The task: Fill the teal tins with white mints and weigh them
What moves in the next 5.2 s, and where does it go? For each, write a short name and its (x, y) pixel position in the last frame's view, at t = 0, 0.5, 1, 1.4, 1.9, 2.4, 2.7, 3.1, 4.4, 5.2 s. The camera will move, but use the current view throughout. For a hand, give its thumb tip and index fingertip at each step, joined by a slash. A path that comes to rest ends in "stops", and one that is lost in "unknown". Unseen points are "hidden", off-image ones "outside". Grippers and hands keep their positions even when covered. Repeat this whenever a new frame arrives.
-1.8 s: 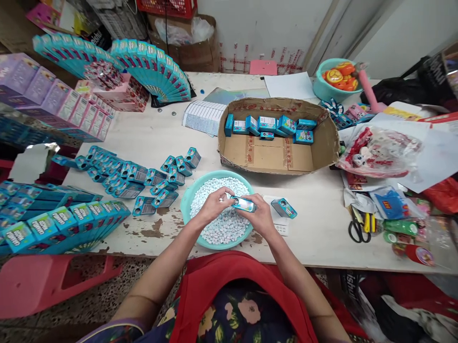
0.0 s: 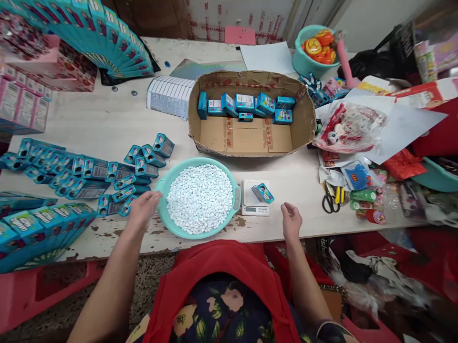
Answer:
teal mint tin: (263, 193) (263, 193) (263, 193) (263, 193) (263, 193) (263, 193) (263, 193) (263, 193) (262, 188) (216, 191)
left hand: (162, 194)/(159, 197) (219, 181)/(218, 181) (258, 188)/(263, 191) (262, 188)/(266, 191) (211, 186)/(209, 182) (209, 183)/(206, 183) (254, 188)/(254, 189) (259, 189)/(264, 189) (219, 182)/(223, 182) (204, 200)/(202, 178)
right hand: (283, 205)/(285, 203) (280, 205)/(280, 204) (280, 205)/(280, 203) (285, 211)/(284, 210) (289, 213)/(288, 212) (287, 212)/(286, 212) (287, 213)/(286, 213) (288, 215)/(287, 215) (260, 193)/(265, 185) (216, 197)/(220, 182)

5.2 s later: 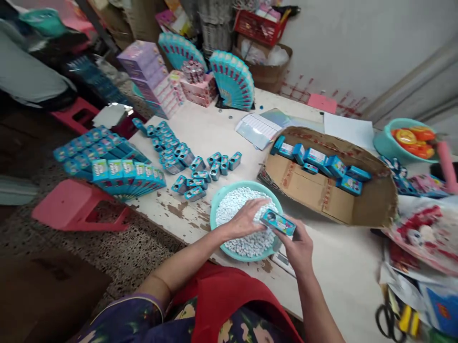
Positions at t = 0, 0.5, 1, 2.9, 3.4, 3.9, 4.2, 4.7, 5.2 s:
teal mint tin: (278, 224) (193, 207) (194, 203) (194, 203) (194, 203) (200, 208) (198, 203) (167, 191) (154, 183)
teal mint tin: (194, 193) (194, 193) (194, 193) (194, 193) (194, 193) (200, 203) (198, 197) (162, 186) (147, 176)
stack of teal display trays: (127, 177) (127, 177) (127, 177) (173, 114) (186, 112) (195, 111) stops
teal mint tin: (180, 185) (180, 185) (180, 185) (180, 185) (180, 185) (189, 192) (181, 183) (158, 180) (138, 171)
teal mint tin: (201, 176) (201, 176) (201, 176) (201, 176) (201, 176) (201, 176) (187, 179) (175, 175) (168, 177)
teal mint tin: (215, 171) (215, 171) (215, 171) (215, 171) (215, 171) (215, 171) (200, 174) (188, 173) (178, 174)
teal mint tin: (214, 159) (214, 159) (214, 159) (214, 159) (214, 159) (211, 158) (191, 164) (180, 164) (166, 162)
teal mint tin: (224, 165) (224, 165) (224, 165) (224, 165) (224, 165) (221, 164) (204, 166) (194, 166) (175, 160)
teal mint tin: (235, 160) (235, 160) (235, 160) (235, 160) (235, 160) (222, 155) (199, 150) (194, 148) (194, 148)
left hand: (264, 225)/(270, 205) (194, 211)/(188, 204) (180, 223)/(168, 212) (149, 128)/(156, 129) unknown
right hand: (276, 228)/(283, 217) (232, 192)/(240, 183) (237, 153)/(248, 156) (203, 133)/(215, 135) (229, 152)/(241, 156) (213, 154)/(223, 157) (195, 156)/(205, 159) (185, 157)/(195, 159) (171, 151)/(180, 153)

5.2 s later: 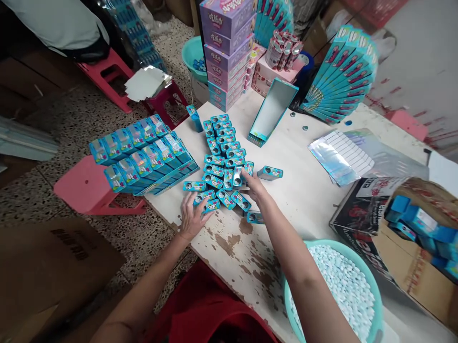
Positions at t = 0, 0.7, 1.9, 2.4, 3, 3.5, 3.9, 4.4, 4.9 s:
teal mint tin: (255, 218) (258, 189) hidden hidden hidden hidden hidden hidden hidden
teal mint tin: (270, 172) (252, 155) hidden hidden hidden hidden hidden hidden hidden
teal mint tin: hidden hidden (449, 243) (449, 243) (449, 243) (449, 243) (449, 243) (449, 243) (424, 248)
left hand: (210, 212)/(207, 200) (252, 194)/(256, 190) (280, 207)/(280, 191) (324, 308)/(337, 293) (314, 259)/(318, 243) (319, 259)/(323, 244) (326, 274)/(322, 259) (312, 285)/(311, 268) (308, 282)/(297, 260)
right hand: (242, 170)/(245, 169) (255, 151)/(254, 154) outside outside outside outside outside/(377, 342) (405, 301)/(393, 294) (436, 266)/outside

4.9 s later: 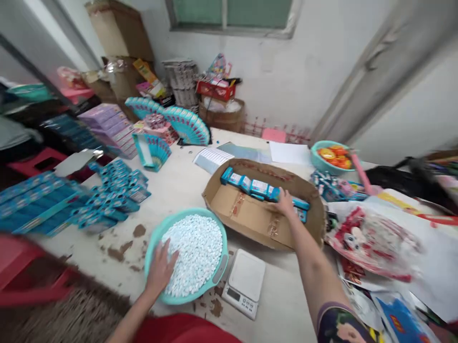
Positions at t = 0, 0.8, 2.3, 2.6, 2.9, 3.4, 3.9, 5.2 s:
teal mint tin: (274, 194) (315, 237) (201, 253) (204, 248) (192, 250) (177, 269) (214, 250) (197, 253)
left hand: (178, 254)/(173, 240) (210, 281)/(217, 262) (182, 228)/(182, 231) unknown
right hand: (269, 200)/(282, 188) (310, 235)/(319, 234) (190, 259)/(199, 246) (201, 239)/(207, 236) (190, 248)/(199, 231) (167, 298)/(168, 257) (202, 260)/(212, 248) (185, 257)/(193, 247)

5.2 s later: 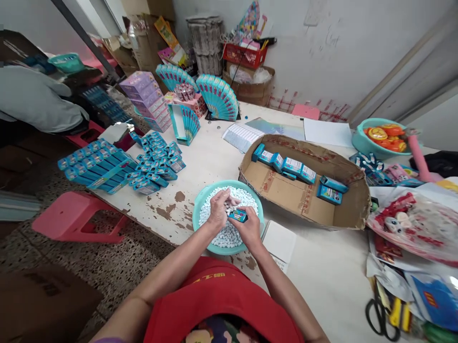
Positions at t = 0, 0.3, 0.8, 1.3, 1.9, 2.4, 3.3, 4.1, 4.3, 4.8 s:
teal mint tin: (238, 215) (237, 217) (242, 216) (251, 222) (237, 217) (237, 219) (238, 213) (286, 234) stops
left hand: (230, 189)/(231, 199) (232, 195)/(233, 202) (226, 194)/(229, 199) (236, 206)/(233, 210) (227, 192)/(226, 200) (231, 192)/(230, 196) (234, 189)/(232, 195) (238, 203)/(232, 197) (237, 207)/(234, 205) (236, 209)/(235, 209)
right hand: (231, 217)/(237, 209) (231, 218)/(236, 210) (236, 218)/(242, 212) (246, 224)/(253, 217) (231, 221)/(237, 213) (232, 219)/(236, 212) (232, 215)/(238, 208) (283, 235)/(294, 229) (302, 204)/(310, 197) (286, 178)/(289, 163)

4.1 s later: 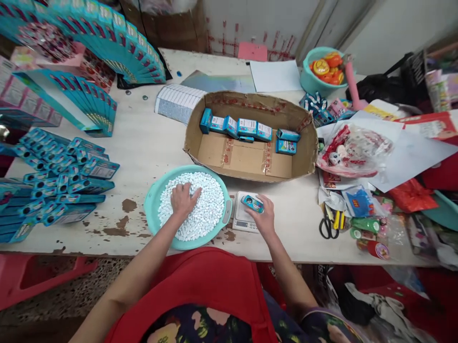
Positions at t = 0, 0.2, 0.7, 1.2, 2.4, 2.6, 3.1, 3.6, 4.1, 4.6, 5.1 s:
teal mint tin: (247, 127) (247, 127) (245, 130) (293, 167) (206, 202) (200, 204) (200, 202) (201, 203) (204, 201) (215, 204) (204, 208)
left hand: (199, 189)/(191, 185) (199, 194)/(197, 192) (199, 196)/(199, 196) (188, 193)/(188, 193) (172, 191)/(175, 194) (161, 188)/(166, 191) (173, 181)/(176, 187) (176, 182)/(181, 186) (179, 180)/(182, 184) (205, 194)/(199, 193) (177, 189)/(179, 193)
right hand: (249, 205)/(258, 195) (260, 171)/(266, 161) (244, 144)/(243, 125) (283, 180)/(286, 164) (202, 210)/(207, 195) (197, 209)/(201, 197) (195, 206)/(202, 197) (196, 206)/(203, 197) (199, 205)/(205, 195) (211, 209)/(219, 197) (198, 214)/(206, 201)

